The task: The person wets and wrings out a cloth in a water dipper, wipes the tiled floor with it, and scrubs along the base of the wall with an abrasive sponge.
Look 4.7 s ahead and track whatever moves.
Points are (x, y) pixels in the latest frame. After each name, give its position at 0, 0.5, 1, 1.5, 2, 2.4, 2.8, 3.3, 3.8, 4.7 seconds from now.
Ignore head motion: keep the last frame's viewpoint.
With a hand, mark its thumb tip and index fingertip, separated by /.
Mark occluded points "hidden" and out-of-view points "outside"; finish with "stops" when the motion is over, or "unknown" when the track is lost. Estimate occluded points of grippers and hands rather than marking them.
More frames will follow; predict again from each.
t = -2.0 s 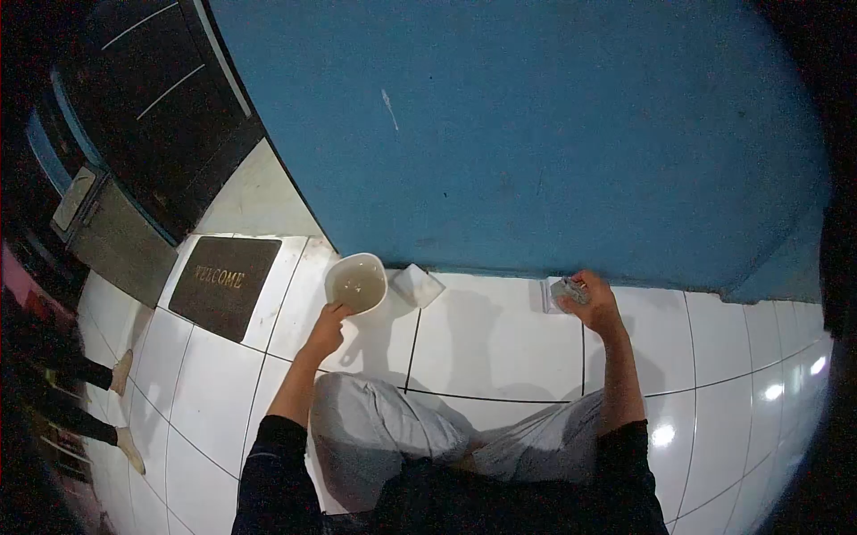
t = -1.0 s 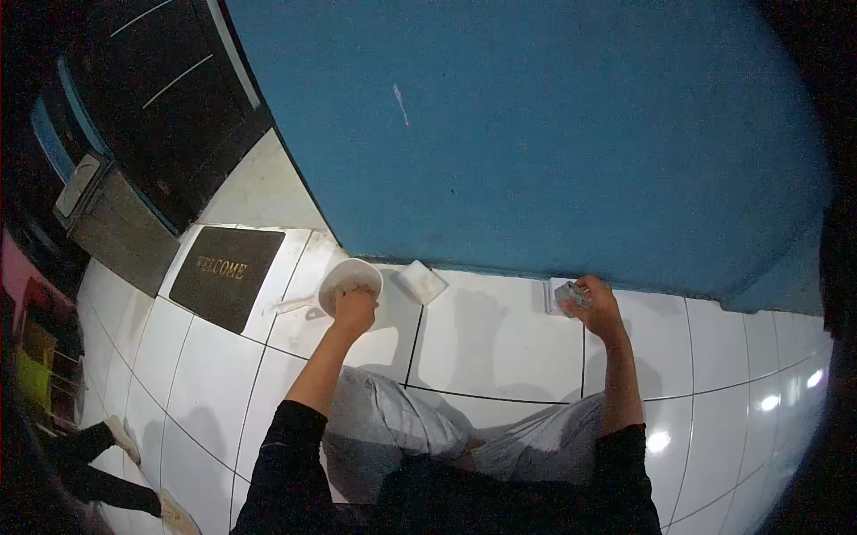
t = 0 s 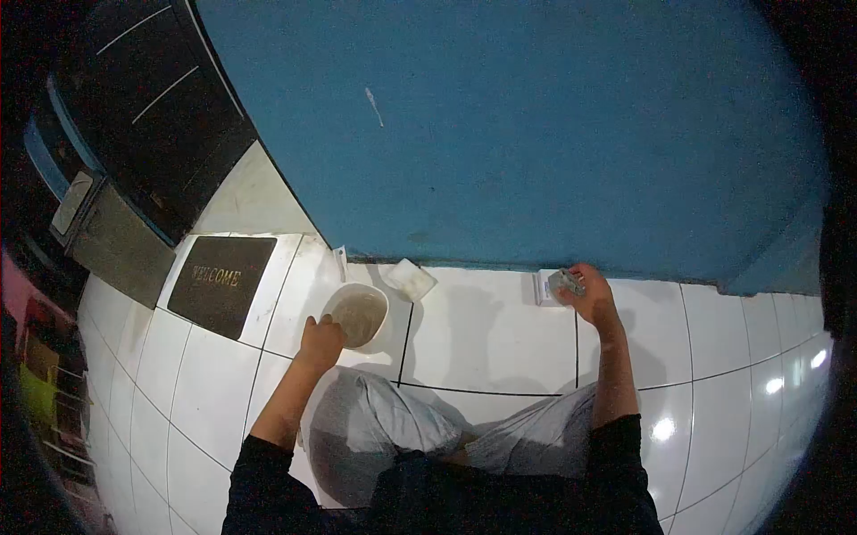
gray-green abrasive sponge: (565, 282) (577, 273) (598, 257) (604, 258) (499, 288) (361, 312) (349, 320) (346, 322) (448, 341) (448, 301)
white square pad: (410, 280) (404, 273) (507, 288) (560, 289) stops
left hand: (334, 344)/(334, 341) (434, 296)/(435, 270) (505, 318)/(513, 299) (549, 336)/(560, 305) (415, 348)/(414, 340) (454, 372)/(455, 366) (472, 367)/(469, 355) (462, 369)/(461, 354) (453, 384)/(447, 380) (460, 383)/(455, 375)
right hand: (559, 293)/(571, 277) (571, 283)/(584, 269) (594, 260)/(606, 254) (602, 261)/(609, 256) (519, 279)/(506, 273) (360, 311)/(359, 300) (349, 325)/(347, 314) (347, 328)/(342, 314) (450, 348)/(447, 325) (450, 305)/(447, 295)

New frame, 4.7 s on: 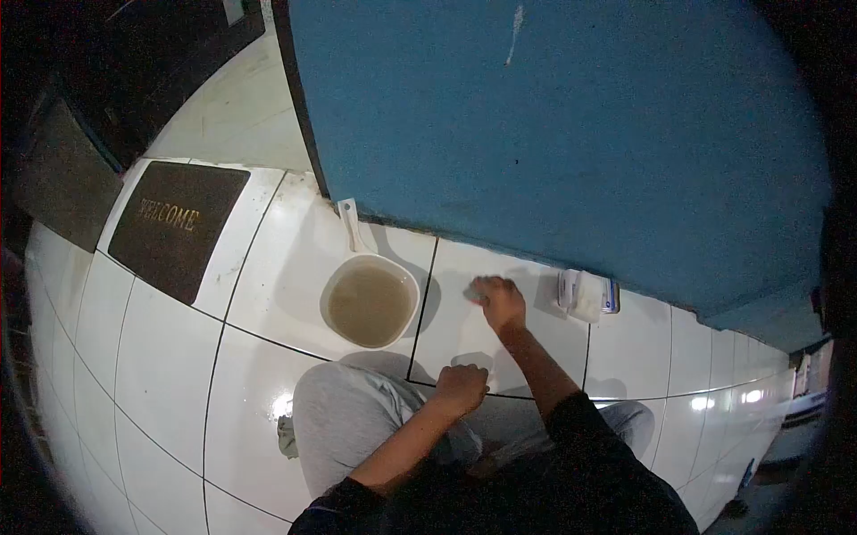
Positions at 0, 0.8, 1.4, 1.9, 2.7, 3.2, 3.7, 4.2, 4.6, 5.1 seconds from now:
gray-green abrasive sponge: (477, 290) (490, 272) (505, 284) (508, 312) (508, 320) stops
left hand: (488, 390)/(478, 379) (487, 386)/(476, 376) (488, 389)/(478, 379) (400, 305)/(393, 292) (379, 308)/(374, 301) (384, 312)/(379, 307) (393, 305)/(389, 300) (383, 293)/(381, 289) (384, 292)/(380, 289) (382, 280)/(379, 279)
right hand: (478, 296)/(476, 283) (493, 272)/(491, 262) (508, 289)/(507, 274) (513, 318)/(514, 305) (508, 328)/(513, 312) stops

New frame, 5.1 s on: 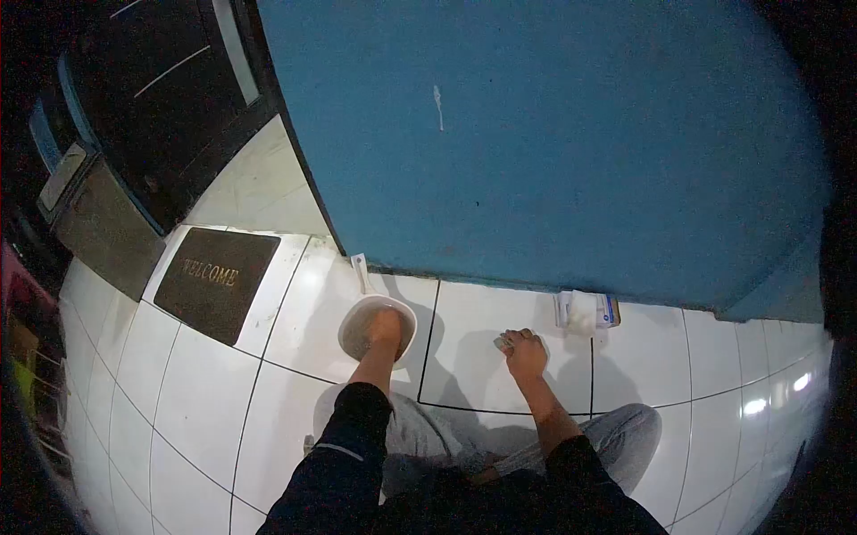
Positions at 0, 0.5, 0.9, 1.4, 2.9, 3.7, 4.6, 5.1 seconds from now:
gray-green abrasive sponge: (505, 342) (503, 342) (503, 341) (503, 341) (503, 340) (470, 314) (469, 358) (468, 319)
small whitish cloth: hidden hidden hidden (383, 285) (455, 335) (441, 352) (386, 302) hidden
left hand: (395, 320)/(393, 320) (396, 323)/(393, 319) (383, 314)/(373, 313) (389, 316)/(388, 311) (462, 356)/(458, 350) (459, 369)/(448, 364) (398, 313)/(395, 304) (385, 332)/(384, 329)
right hand: (507, 348)/(509, 334) (506, 349)/(509, 334) (507, 349)/(509, 334) (507, 349)/(510, 334) (504, 348)/(508, 331) (473, 321)/(474, 307) (477, 361)/(474, 345) (473, 327)/(475, 311)

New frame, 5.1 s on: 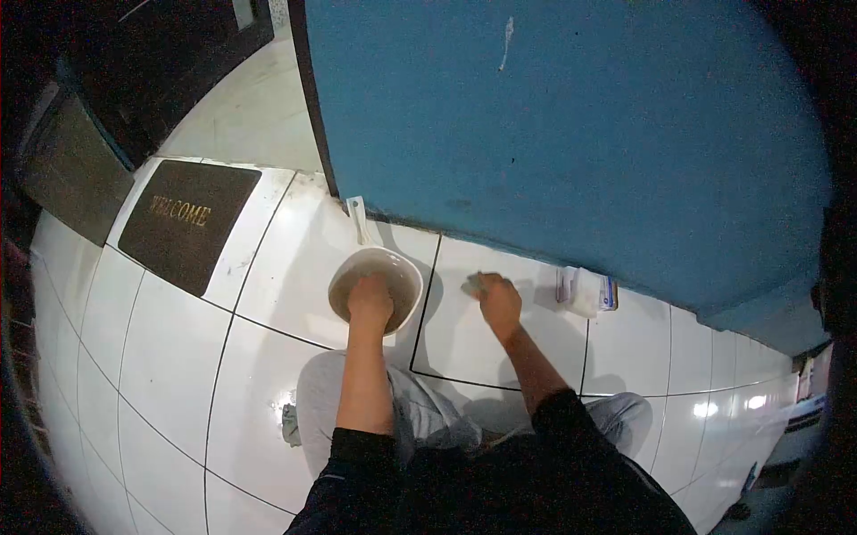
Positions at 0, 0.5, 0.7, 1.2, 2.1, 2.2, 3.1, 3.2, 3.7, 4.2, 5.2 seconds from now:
gray-green abrasive sponge: (473, 284) (468, 258) (467, 292) (456, 254) (445, 298) (444, 291) (442, 239) (443, 256) (443, 250) (445, 275) (479, 340)
left hand: (380, 290)/(378, 287) (384, 287)/(383, 290) (383, 288)/(381, 290) (411, 274)/(407, 269) (476, 367)/(468, 363) (476, 371)/(468, 367) (465, 361)/(464, 360) (464, 361)/(464, 360) (464, 360)/(464, 360) (461, 364)/(458, 365) (473, 360)/(470, 357)
right hand: (477, 293)/(481, 277) (474, 265)/(479, 251) (468, 297)/(471, 284) (459, 263)/(463, 248) (450, 306)/(450, 285) (447, 303)/(446, 282) (444, 249)/(449, 236) (446, 266)/(449, 252) (447, 262)/(449, 244) (446, 286)/(447, 266) (482, 348)/(483, 330)

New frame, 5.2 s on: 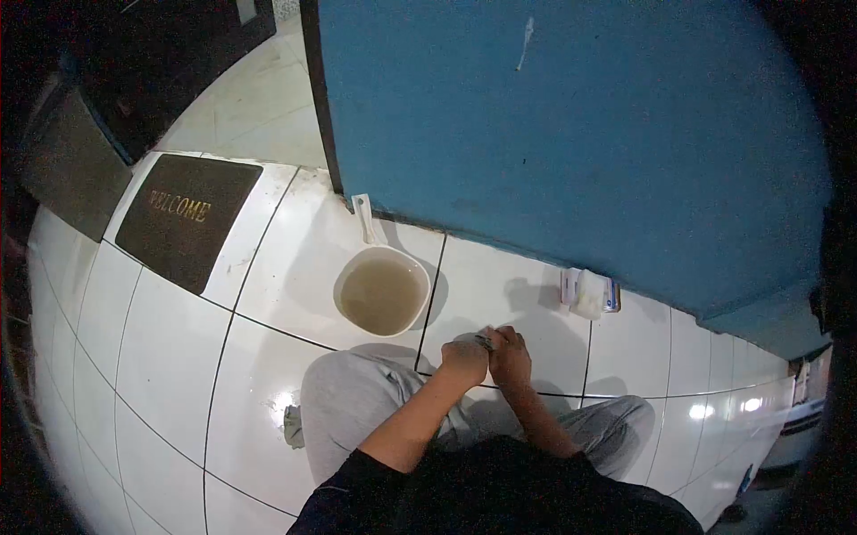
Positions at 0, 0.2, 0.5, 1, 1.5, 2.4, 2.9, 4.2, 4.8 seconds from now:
gray-green abrasive sponge: (485, 341) (484, 295) (485, 299) (480, 289) (477, 290) (475, 327) (475, 290) (506, 273) (505, 279)
right hand: (487, 349)/(489, 331) (489, 304)/(492, 288) (485, 309)/(492, 291) (482, 298)/(486, 280) (479, 299)/(484, 281) (478, 337)/(480, 317) (477, 300)/(480, 284) (512, 268)/(509, 268) (509, 286)/(514, 268)

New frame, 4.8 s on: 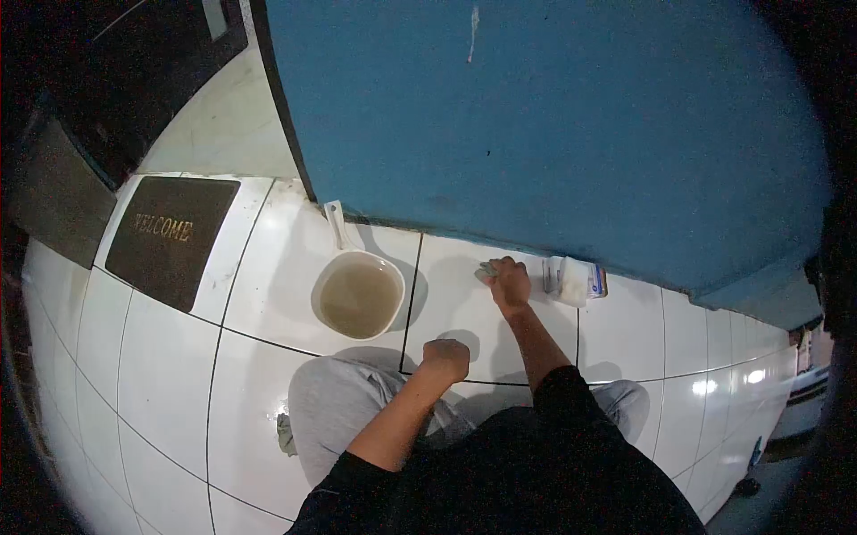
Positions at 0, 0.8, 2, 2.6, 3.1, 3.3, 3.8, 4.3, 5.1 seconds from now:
gray-green abrasive sponge: (485, 273) (493, 315) (503, 306) (501, 306) (481, 271) (482, 281) (470, 266) (462, 310) (463, 324)
right hand: (488, 279)/(493, 261) (498, 323)/(498, 306) (505, 315)/(510, 299) (502, 315)/(505, 297) (483, 275)/(485, 261) (485, 289)/(487, 271) (472, 272)/(474, 257) (467, 319)/(465, 303) (468, 331)/(469, 314)

